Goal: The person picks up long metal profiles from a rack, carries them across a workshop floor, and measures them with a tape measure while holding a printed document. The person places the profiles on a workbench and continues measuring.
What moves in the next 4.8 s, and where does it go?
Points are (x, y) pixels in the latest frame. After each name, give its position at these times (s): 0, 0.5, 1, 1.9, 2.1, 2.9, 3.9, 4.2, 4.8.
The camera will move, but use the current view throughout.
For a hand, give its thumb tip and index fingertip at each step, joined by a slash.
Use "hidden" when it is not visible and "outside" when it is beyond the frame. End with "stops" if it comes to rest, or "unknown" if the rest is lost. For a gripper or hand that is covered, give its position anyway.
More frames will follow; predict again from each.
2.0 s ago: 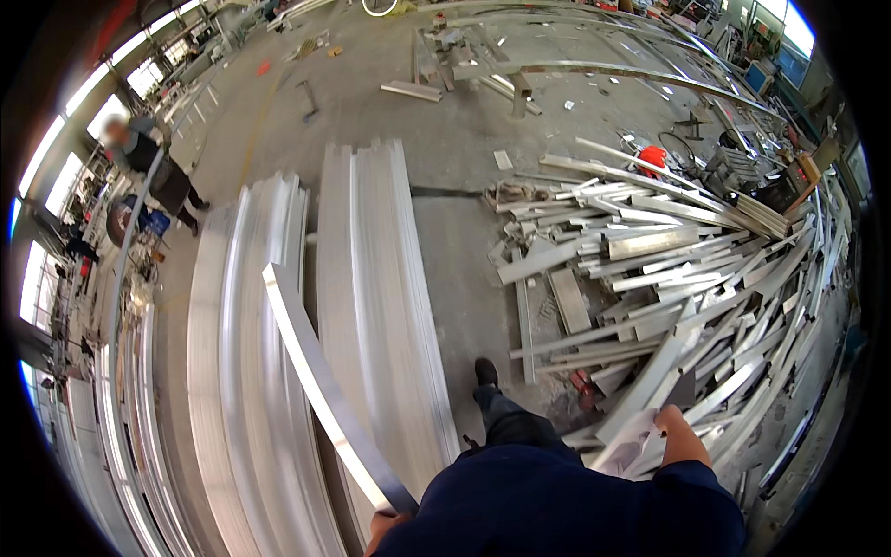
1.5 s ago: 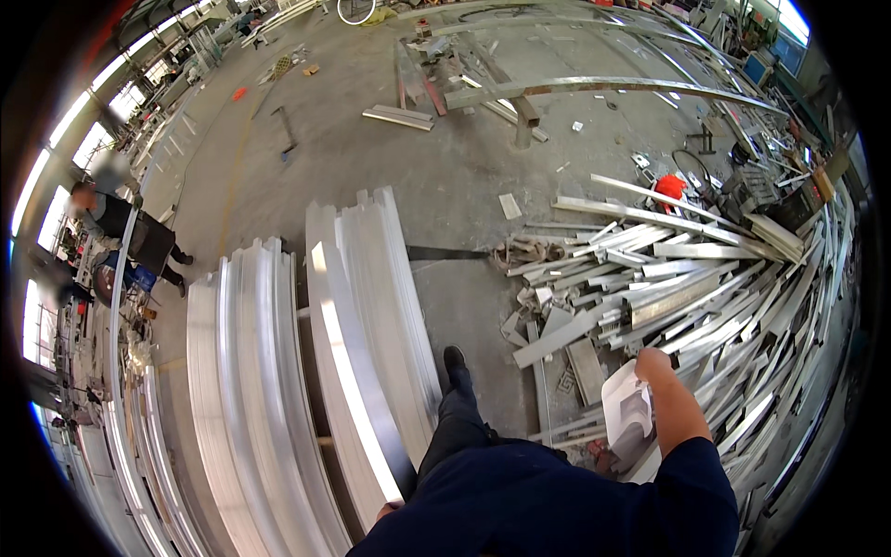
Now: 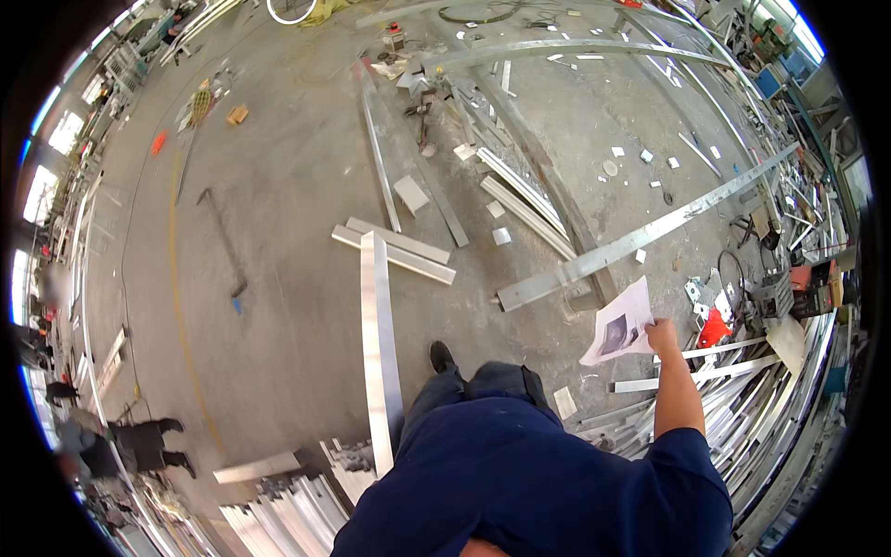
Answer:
rectangular aluminum tube: (380, 362) (353, 225) (368, 134) (411, 46) (418, 26) (479, 18) (501, 27) (503, 15) (494, 10)
printed paper sheet: (620, 326) (611, 227) (594, 110) (621, 89) (621, 81) (637, 41) outside outside outside
red tape measure: hidden hidden hidden (421, 53) (436, 29) (496, 11) (519, 1) outside outside
left hand: (396, 480)/(382, 481) (360, 324)/(346, 333) (378, 193)/(367, 200) (432, 51)/(425, 54) (444, 29)/(436, 31) (502, 11)/(496, 13) (520, 19)/(510, 23) outside/(513, 1) outside
right hand: (648, 325)/(650, 326) (640, 238)/(640, 241) (619, 115)/(621, 121) (636, 91)/(638, 98) (635, 81)/(637, 88) (645, 39)/(646, 43) outside outside outside

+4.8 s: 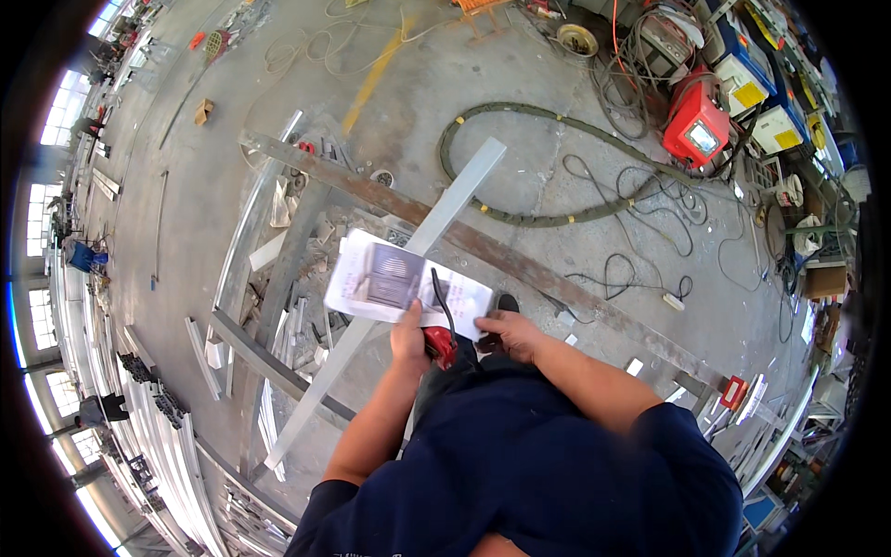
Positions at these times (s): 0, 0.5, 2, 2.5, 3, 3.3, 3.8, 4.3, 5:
printed paper sheet: (404, 284) (365, 293) (386, 304) (324, 278) (370, 432) (375, 422) (369, 415) (361, 419) (376, 465)
red tape measure: (440, 345) (430, 332) (434, 350) (546, 291) (546, 242) (533, 237) (540, 235) (540, 239) (560, 253)
left hand: (416, 301)/(423, 298) (382, 300)/(390, 296) (394, 297)/(410, 309) (318, 297)/(327, 293) (358, 434)/(362, 433) (358, 423)/(357, 420) (359, 423)/(356, 421) (359, 428)/(353, 425) (384, 483)/(385, 485)
right hand: (479, 322)/(472, 323) (428, 324)/(423, 318) (449, 360)/(437, 339) (522, 277)/(526, 281) (537, 219)/(543, 228) (527, 213)/(532, 223) (532, 213)/(538, 221) (532, 216)/(537, 224) (552, 224)/(556, 237)

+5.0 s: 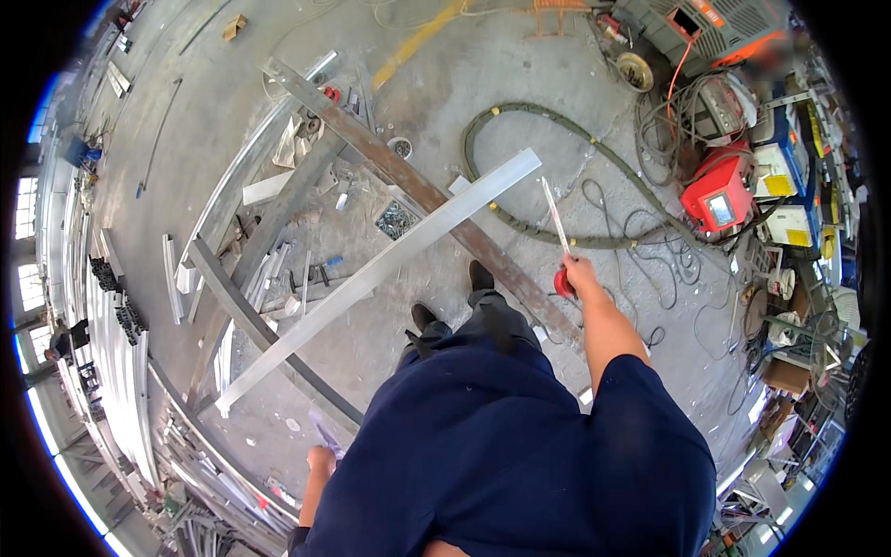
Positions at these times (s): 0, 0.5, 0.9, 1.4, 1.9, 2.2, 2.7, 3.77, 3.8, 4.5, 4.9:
rectangular aluminum tube: (377, 272) (377, 272) (377, 272) (377, 272) (439, 252) (430, 255) (389, 258) (290, 225) (287, 224) (315, 212) (407, 241)
printed paper sheet: (326, 432) (333, 393) (299, 371) (343, 238) (388, 244) (359, 214) (432, 157) (457, 244) (455, 244) (453, 242) (413, 166)
red tape measure: (562, 283) (571, 311) (544, 296) (549, 243) (546, 195) (540, 180) (597, 185) (581, 238) (580, 238) (598, 272) (597, 261)
left hand: (330, 451)/(330, 453) (332, 401)/(327, 400) (289, 370)/(283, 367) (315, 258)/(328, 250) (368, 244)/(374, 246) (344, 216)/(354, 215) (438, 177)/(437, 199) (424, 240)/(432, 222) (424, 240)/(431, 222) (421, 219)/(427, 210) (427, 193)/(430, 210)
right hand: (565, 254)/(563, 266) (574, 287)/(569, 297) (551, 272)/(547, 282) (556, 219)/(549, 229) (556, 172)/(548, 181) (544, 156)/(541, 169) (583, 136)/(573, 157) (560, 213)/(557, 211) (559, 212)/(554, 210) (588, 243)/(571, 247) (594, 208)/(580, 220)

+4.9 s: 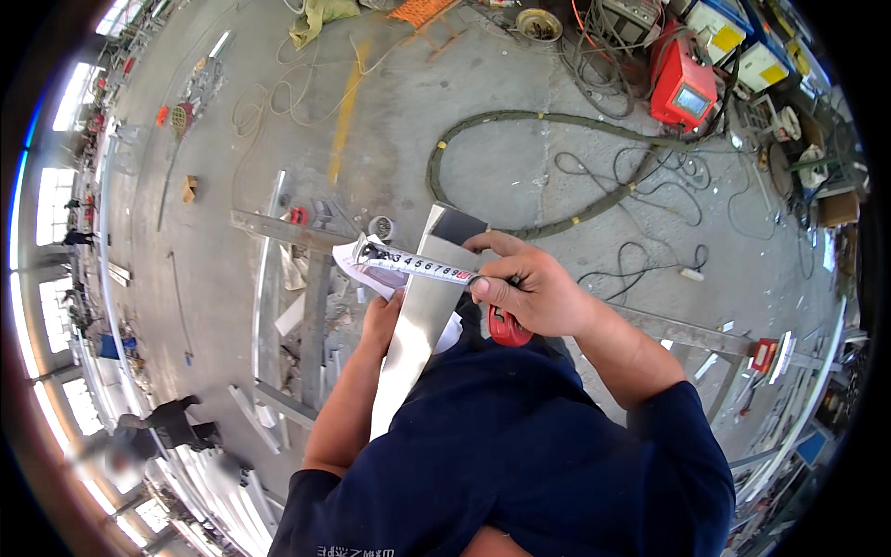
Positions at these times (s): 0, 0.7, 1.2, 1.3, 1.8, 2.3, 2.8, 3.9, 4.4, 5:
rectangular aluminum tube: (422, 313) (434, 310) (454, 319) (455, 322) (446, 320) (444, 318) (434, 318) stops
printed paper sheet: (373, 273) (361, 334) (373, 390) (389, 418) (371, 442) (409, 425) (390, 420) (388, 402) stops
red tape measure: (508, 326) (522, 259) (535, 226) (538, 227) (532, 220) (540, 201) (536, 190) (539, 196) stops
left hand: (396, 289)/(409, 298) (365, 353)/(359, 351) (361, 404)/(366, 403) (368, 427)/(368, 425) (354, 432)/(353, 427) (394, 437)/(395, 435) (381, 438)/(394, 435) (377, 419)/(390, 415) stops
right hand: (478, 286)/(481, 294) (503, 212)/(508, 237) (525, 196)/(528, 213) (529, 196)/(530, 211) (526, 193)/(530, 205) (528, 192)/(536, 194) (527, 187)/(533, 186) (526, 192)/(537, 189) (535, 192)/(539, 191) (534, 192)/(541, 189)

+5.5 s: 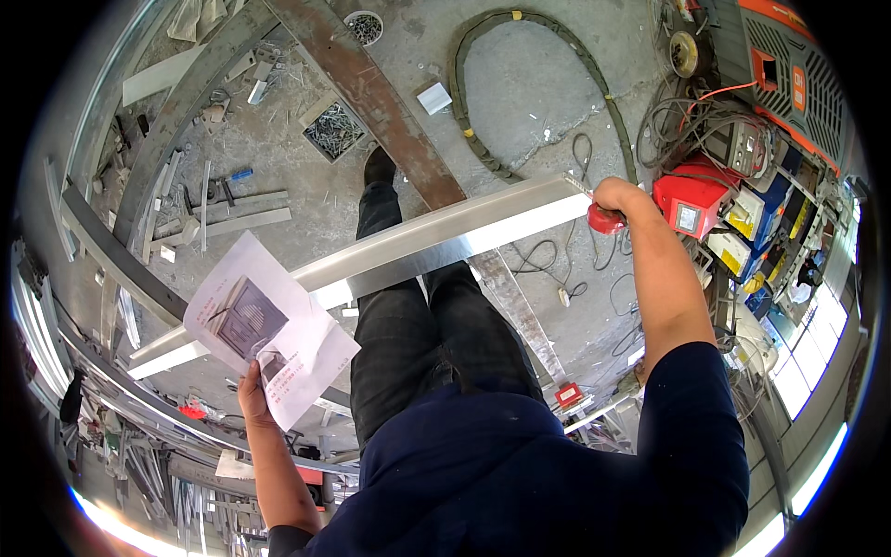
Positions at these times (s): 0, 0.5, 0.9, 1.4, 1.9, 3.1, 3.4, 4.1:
rectangular aluminum tube: (388, 258) (390, 256) (390, 257) (389, 257) (405, 292) stops
printed paper sheet: (269, 330) (273, 328) (272, 328) (271, 329) (294, 323) (356, 316) (258, 277) (252, 433)
red tape measure: (604, 219) (605, 218) (605, 218) (602, 218) (593, 281) (462, 412) (476, 404) (510, 264)
left hand: (256, 361)/(267, 348) (258, 359)/(270, 347) (259, 359)/(271, 348) (257, 362)/(267, 348) (277, 364)/(279, 345) (328, 315)/(340, 298) (241, 272)/(235, 256) (233, 451)/(224, 441)
right hand: (604, 207)/(605, 208) (604, 210)/(606, 210) (608, 211)/(607, 211) (600, 207)/(601, 209) (585, 253)/(582, 269) (473, 396)/(464, 400) (487, 390)/(479, 393) (527, 241)/(518, 244)

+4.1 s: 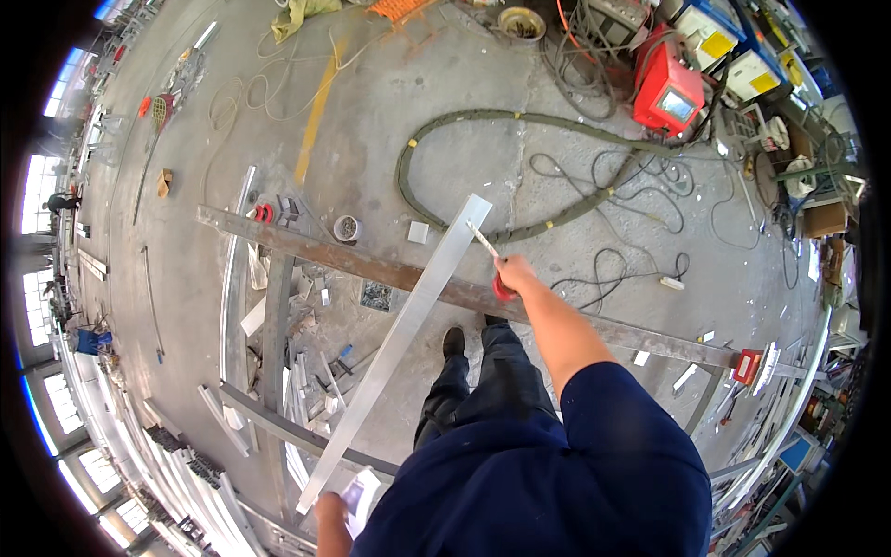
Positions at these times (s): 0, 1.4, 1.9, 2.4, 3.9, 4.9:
printed paper sheet: (361, 499) (360, 493) (333, 423) (513, 420) (748, 410) (777, 434)
red tape measure: (503, 287) (504, 294) (591, 463) (573, 494) (734, 456) (762, 465)
left hand: (340, 508)/(336, 504) (341, 502)/(340, 498) (332, 413)/(326, 407) (524, 407)/(524, 392) (749, 407)/(740, 405) (778, 438)/(767, 436)
right hand: (492, 261)/(500, 269) (489, 270)/(495, 276) (595, 451)/(593, 455) (589, 483)/(583, 486) (747, 436)/(738, 436) (775, 448)/(765, 449)

